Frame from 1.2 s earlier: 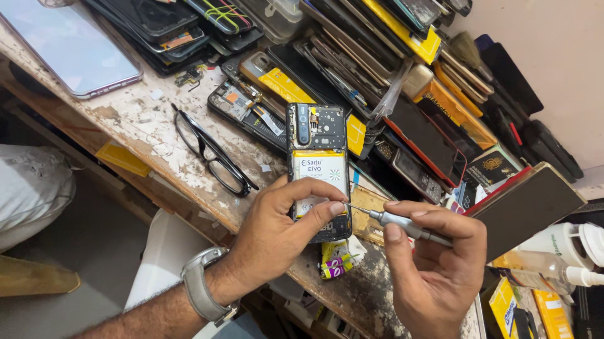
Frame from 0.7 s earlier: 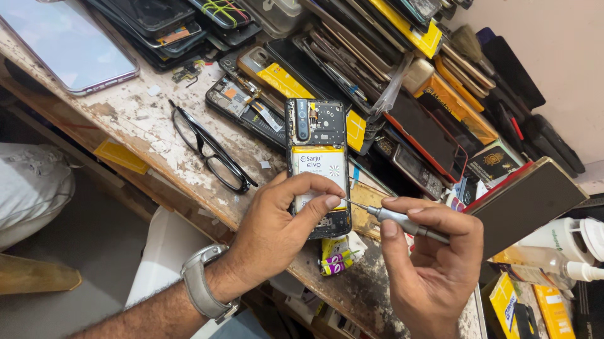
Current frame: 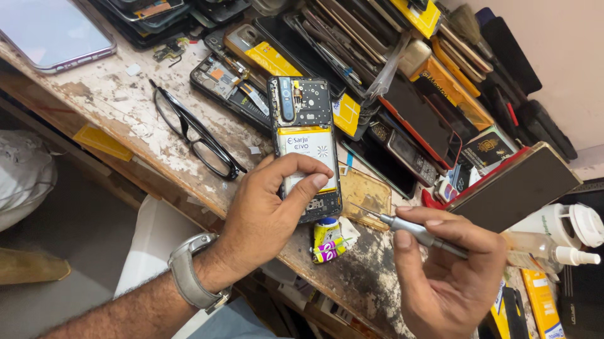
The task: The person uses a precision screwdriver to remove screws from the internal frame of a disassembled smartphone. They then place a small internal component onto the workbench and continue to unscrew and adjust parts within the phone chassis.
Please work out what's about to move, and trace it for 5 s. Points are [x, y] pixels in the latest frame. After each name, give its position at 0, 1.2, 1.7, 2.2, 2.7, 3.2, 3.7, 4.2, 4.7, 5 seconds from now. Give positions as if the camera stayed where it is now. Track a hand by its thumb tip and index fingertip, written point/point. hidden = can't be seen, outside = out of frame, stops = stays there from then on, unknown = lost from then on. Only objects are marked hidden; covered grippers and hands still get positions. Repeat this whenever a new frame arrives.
opened smartphone with exposed white battery: [305, 149] [308, 146] [308, 148] [311, 152] [308, 154] [312, 158] stops
silver precision screwdriver: [411, 231] [361, 231] [334, 220] hidden hidden hidden [386, 202] [384, 201] [381, 205] [378, 206]
right hand: [401, 234]/[441, 226] [353, 242]/[377, 228] [345, 243]/[347, 218] [353, 248]/[347, 223] [337, 243]/[338, 215] [325, 239]/[335, 216] [377, 209]/[398, 190] [376, 209]/[403, 191] [369, 215]/[399, 196] [366, 215]/[394, 196]

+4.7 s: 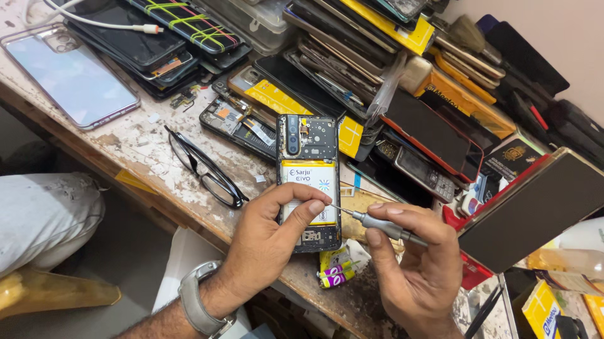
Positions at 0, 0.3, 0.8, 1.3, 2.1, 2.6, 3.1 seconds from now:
opened smartphone with exposed white battery: [308, 182] [309, 183] [310, 183] [311, 184] [325, 196] stops
silver precision screwdriver: [380, 225] [379, 226] [377, 226] [378, 226] [443, 210] [406, 163] [374, 146]
left hand: [318, 205]/[323, 202] [320, 206]/[323, 202] [321, 206]/[322, 200] [323, 209]/[328, 199] [321, 217]/[339, 202] stops
right hand: [371, 236]/[397, 215] [368, 236]/[392, 214] [366, 233]/[387, 215] [365, 234]/[386, 217] [442, 220]/[479, 211] [404, 174]/[431, 149] [373, 154]/[389, 128]

